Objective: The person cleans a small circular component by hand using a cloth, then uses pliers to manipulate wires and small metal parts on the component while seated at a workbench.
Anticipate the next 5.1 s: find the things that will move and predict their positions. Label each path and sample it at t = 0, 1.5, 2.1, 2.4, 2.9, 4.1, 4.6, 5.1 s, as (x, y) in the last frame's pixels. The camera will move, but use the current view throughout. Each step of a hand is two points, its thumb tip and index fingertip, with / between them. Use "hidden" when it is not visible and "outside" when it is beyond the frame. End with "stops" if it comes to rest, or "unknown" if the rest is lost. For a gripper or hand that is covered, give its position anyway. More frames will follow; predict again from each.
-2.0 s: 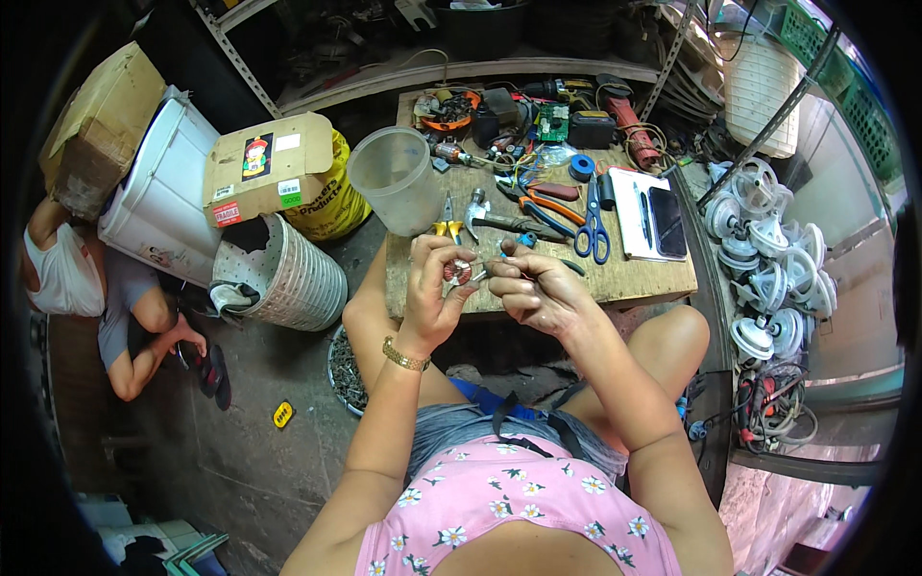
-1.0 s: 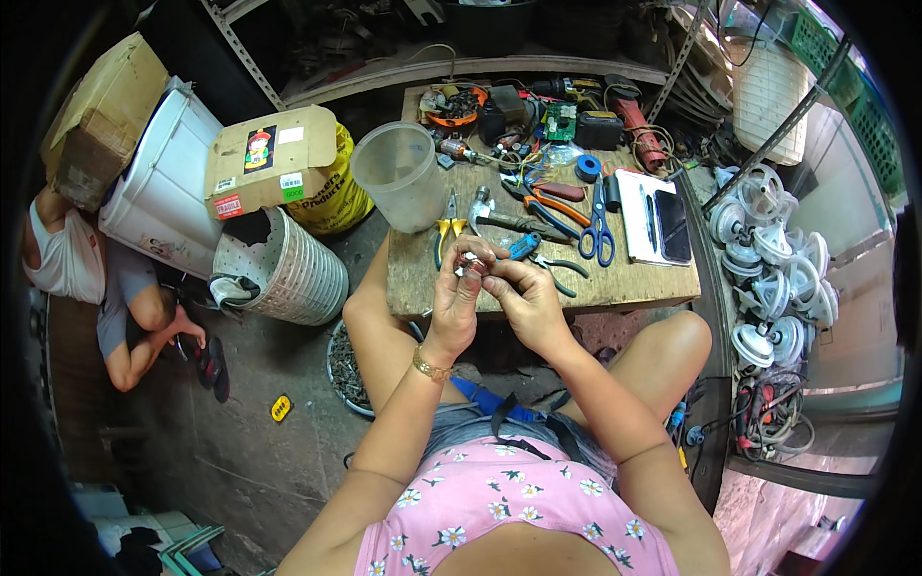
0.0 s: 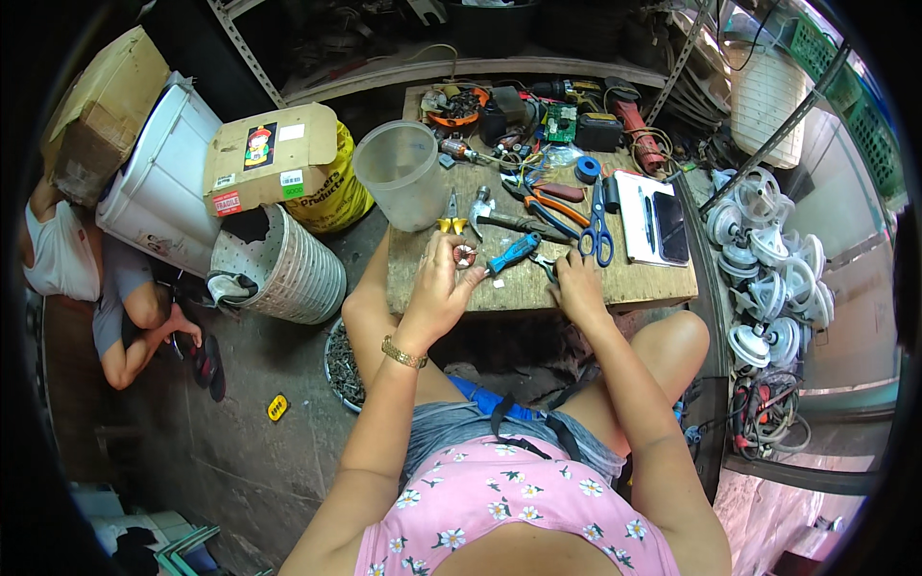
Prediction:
small round copper-wound component: (464, 256) (460, 269) (466, 271) (446, 256) (472, 271) (496, 301) (497, 296) (473, 282)
dark green-handled cutting pliers: (552, 268) (509, 285) (510, 285) (550, 272) (567, 262) stops
left hand: (476, 268)/(466, 251) (484, 273)/(467, 253) (485, 278)/(468, 254) (466, 267)/(453, 251) (488, 279)/(474, 257) (506, 314)/(492, 289) (504, 311)/(491, 286) (481, 303)/(482, 285)
right hand: (552, 284)/(561, 266) (524, 319)/(512, 305) (517, 323)/(503, 310) (552, 300)/(546, 292) (481, 266)/(486, 251) (515, 297)/(517, 297) (515, 301)/(520, 305) (600, 281)/(579, 326)

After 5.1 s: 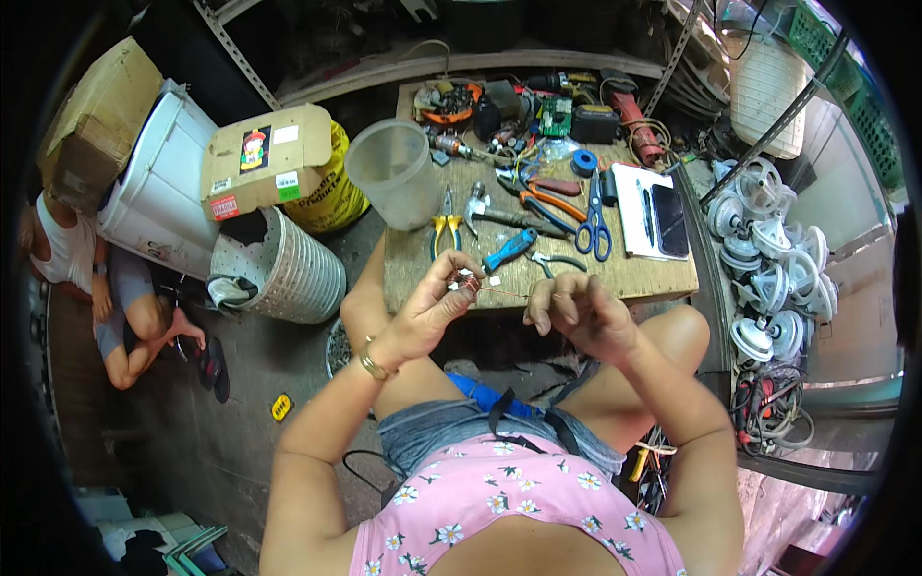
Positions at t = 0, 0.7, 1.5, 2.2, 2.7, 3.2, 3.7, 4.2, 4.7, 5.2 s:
small round copper-wound component: (467, 282) (459, 277) (476, 264) (478, 265) (482, 264) (485, 272) (494, 270) (465, 248) (443, 227) (479, 257)
left hand: (474, 303)/(477, 284) (435, 240)/(453, 242) (489, 271)/(487, 255) (492, 274)/(490, 258) (490, 275)/(480, 252) (498, 285)/(492, 263) (506, 285)/(496, 256) (481, 256)/(480, 244) (429, 228)/(454, 223) (485, 270)/(494, 248)
right hand: (595, 280)/(574, 325) (513, 288)/(514, 274) (487, 285)/(487, 288) (491, 284)/(485, 276) (509, 267)/(512, 242) (498, 279)/(507, 280) (520, 274)/(523, 290) (559, 253)/(543, 285) (524, 307)/(520, 307) (487, 272)/(481, 279)

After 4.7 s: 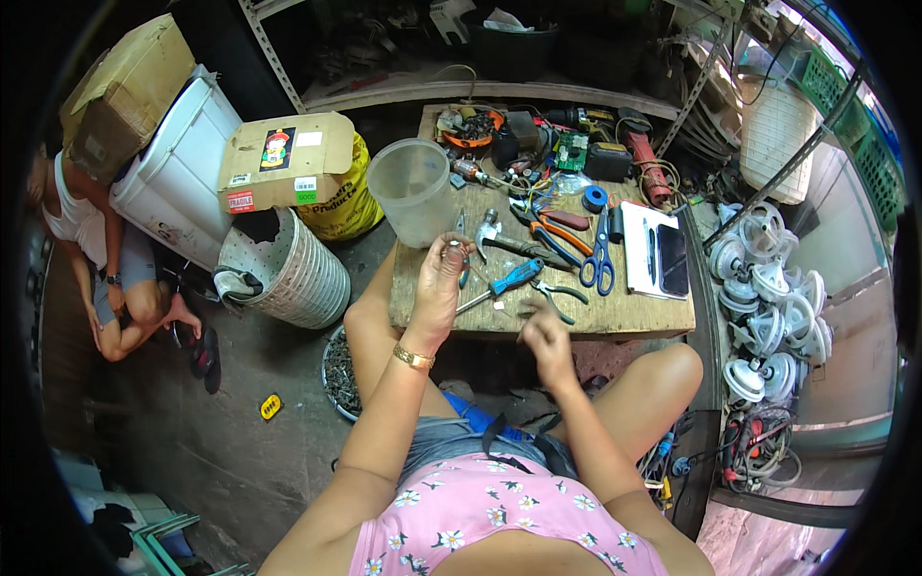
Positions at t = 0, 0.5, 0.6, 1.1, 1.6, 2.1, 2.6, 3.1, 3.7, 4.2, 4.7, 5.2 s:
small round copper-wound component: (455, 248) (488, 279) (488, 282) (478, 278) (494, 282) (507, 298) (485, 272) (482, 260) (494, 269) (434, 235) (462, 243) (514, 269)
left hand: (443, 247)/(466, 245) (493, 292)/(503, 273) (497, 297)/(506, 276) (483, 290)/(496, 272) (508, 293)/(493, 271) (508, 308)/(506, 289) (495, 279)/(492, 263) (476, 258)/(492, 257) (518, 277)/(503, 256) (406, 232)/(443, 228) (433, 242)/(470, 237) (520, 284)/(533, 261)
right hand: (525, 332)/(520, 333) (493, 295)/(487, 301) (493, 292)/(484, 294) (501, 301)/(490, 302) (515, 290)/(521, 277) (515, 317)/(524, 314) (565, 312)/(540, 315) (625, 295)/(613, 290) (530, 292)/(540, 251) (518, 297)/(527, 300) (537, 322)/(539, 327) (522, 291)/(516, 288)

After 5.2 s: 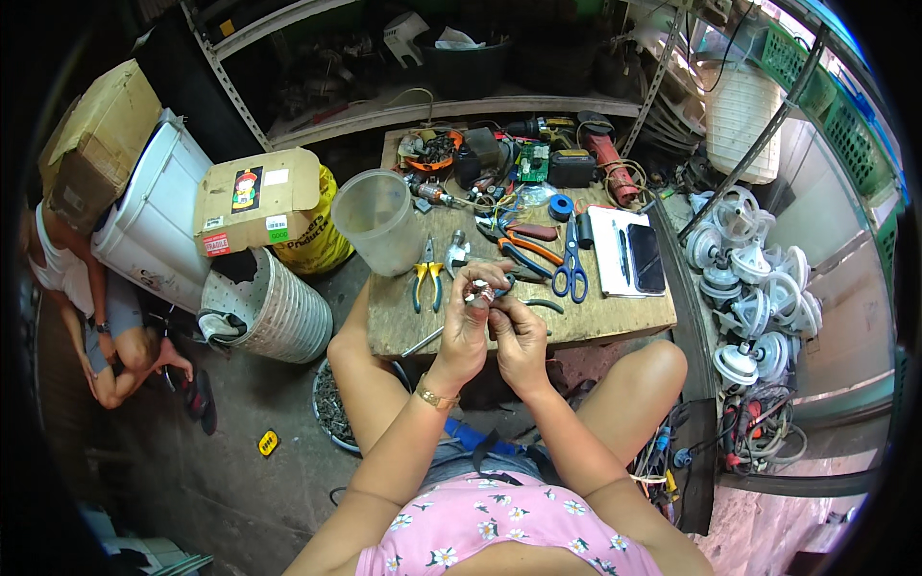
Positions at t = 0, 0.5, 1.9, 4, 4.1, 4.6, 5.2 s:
left hand: (480, 310)/(495, 283) (492, 309)/(503, 290) (506, 304)/(492, 285) (471, 309)/(479, 281) (474, 303)/(478, 276) (487, 296)/(479, 271) (501, 303)/(488, 274)
right hand: (490, 312)/(484, 309) (497, 309)/(489, 303) (519, 305)/(521, 328) (473, 302)/(466, 298) (474, 298)/(469, 299) (479, 290)/(472, 285) (540, 306)/(518, 317)

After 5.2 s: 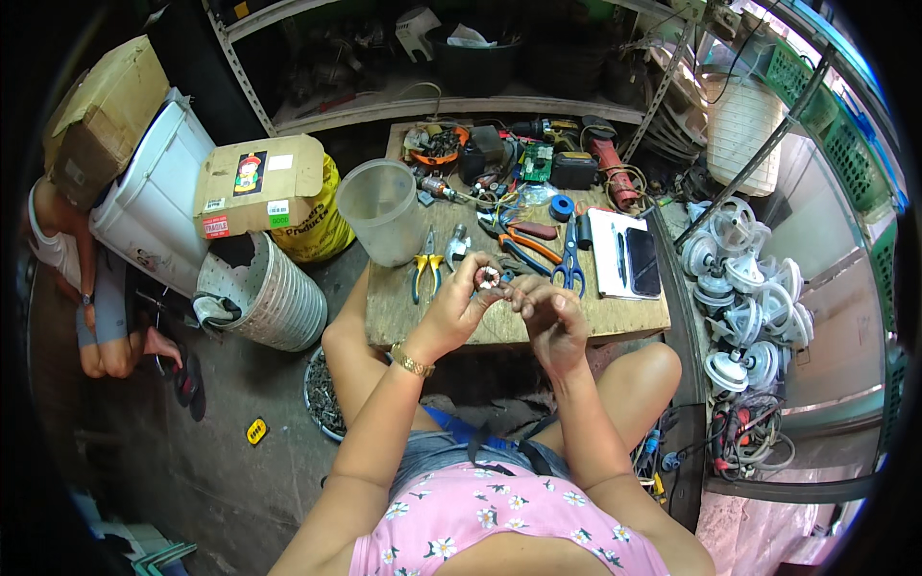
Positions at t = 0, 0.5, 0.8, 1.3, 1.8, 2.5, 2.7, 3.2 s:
small round copper-wound component: (488, 276) (456, 252) (409, 241) (459, 255) (453, 265) (464, 269) (474, 270) (466, 265)
left hand: (503, 294)/(491, 265) (468, 260)/(461, 247) (393, 234)/(420, 241) (445, 255)/(473, 251) (451, 268)/(474, 256) (471, 280)/(485, 260) (478, 285)/(492, 262) (470, 280)/(481, 253)
right hand: (543, 296)/(521, 307) (527, 313)/(520, 318) (596, 276)/(578, 304) (504, 308)/(523, 264) (480, 296)/(474, 289) (482, 296)/(471, 286) (489, 297)/(481, 291) (498, 302)/(489, 296)

